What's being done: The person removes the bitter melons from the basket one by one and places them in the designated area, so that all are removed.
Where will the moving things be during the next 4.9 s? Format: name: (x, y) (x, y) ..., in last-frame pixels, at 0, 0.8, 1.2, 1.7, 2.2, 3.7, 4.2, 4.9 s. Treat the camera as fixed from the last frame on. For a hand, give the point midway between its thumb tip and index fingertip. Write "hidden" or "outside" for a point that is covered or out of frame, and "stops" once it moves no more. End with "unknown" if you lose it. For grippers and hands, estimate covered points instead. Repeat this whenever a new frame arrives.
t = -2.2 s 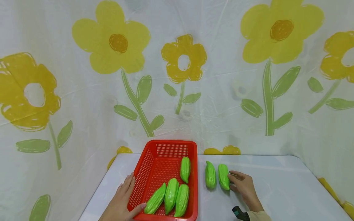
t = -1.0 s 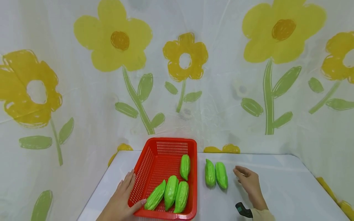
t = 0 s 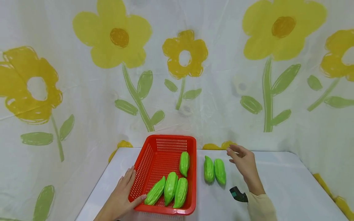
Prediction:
green bitter melon: (184, 163) (184, 163) (184, 163) (184, 163) (184, 163) (181, 169) (179, 166) (176, 163)
right hand: (228, 147) (201, 137) (184, 137) (175, 142) (174, 147) (177, 160) (177, 162) (175, 160)

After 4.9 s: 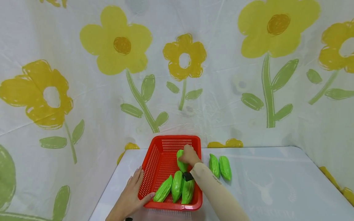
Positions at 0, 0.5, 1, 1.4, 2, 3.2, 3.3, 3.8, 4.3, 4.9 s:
green bitter melon: (181, 161) (179, 160) (181, 157) (187, 155) (195, 151) (203, 149) (205, 149) (212, 147) (218, 148) (225, 148)
right hand: (180, 159) (176, 157) (181, 151) (188, 149) (196, 147) (205, 144) (207, 144) (215, 143) (222, 142) (228, 143)

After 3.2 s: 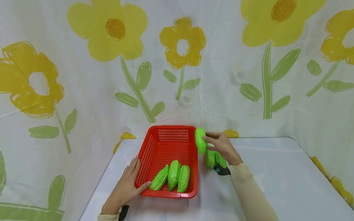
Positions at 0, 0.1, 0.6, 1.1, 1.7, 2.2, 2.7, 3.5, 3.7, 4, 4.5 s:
green bitter melon: (200, 141) (202, 141) (209, 139) (216, 140) (222, 140) (228, 142) (231, 146) (232, 152) (232, 152) stops
right hand: (202, 135) (204, 135) (212, 134) (219, 134) (225, 135) (231, 137) (234, 140) (235, 146) (235, 147) stops

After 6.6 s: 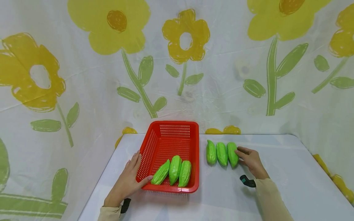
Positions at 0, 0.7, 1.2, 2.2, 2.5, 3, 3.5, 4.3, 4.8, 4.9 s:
right hand: (236, 150) (237, 151) (241, 148) (235, 136) (229, 135) (211, 131) (189, 130) (173, 143) (173, 152) (173, 153)

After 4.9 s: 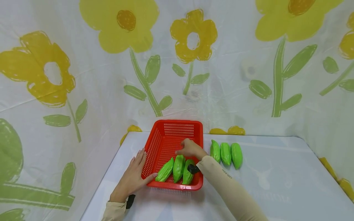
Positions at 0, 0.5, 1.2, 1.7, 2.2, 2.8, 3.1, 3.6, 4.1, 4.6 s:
green bitter melon: (179, 168) (179, 168) (178, 168) (178, 168) (177, 166) (176, 160) (176, 157) (175, 154) (177, 151) (179, 148)
right hand: (177, 152) (177, 155) (175, 158) (175, 158) (175, 155) (174, 153) (173, 150) (175, 145) (177, 142) (180, 139)

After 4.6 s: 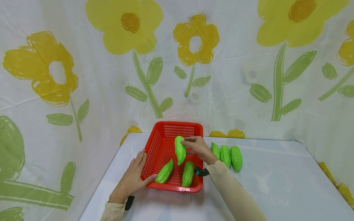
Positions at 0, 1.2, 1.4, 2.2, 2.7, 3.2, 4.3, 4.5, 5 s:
green bitter melon: (180, 150) (193, 148) (196, 149) (207, 149) (216, 148) (226, 150) (245, 151) (247, 152) (249, 154)
right hand: (181, 141) (195, 140) (197, 140) (208, 139) (218, 140) (228, 141) (248, 144) (250, 145) (253, 147)

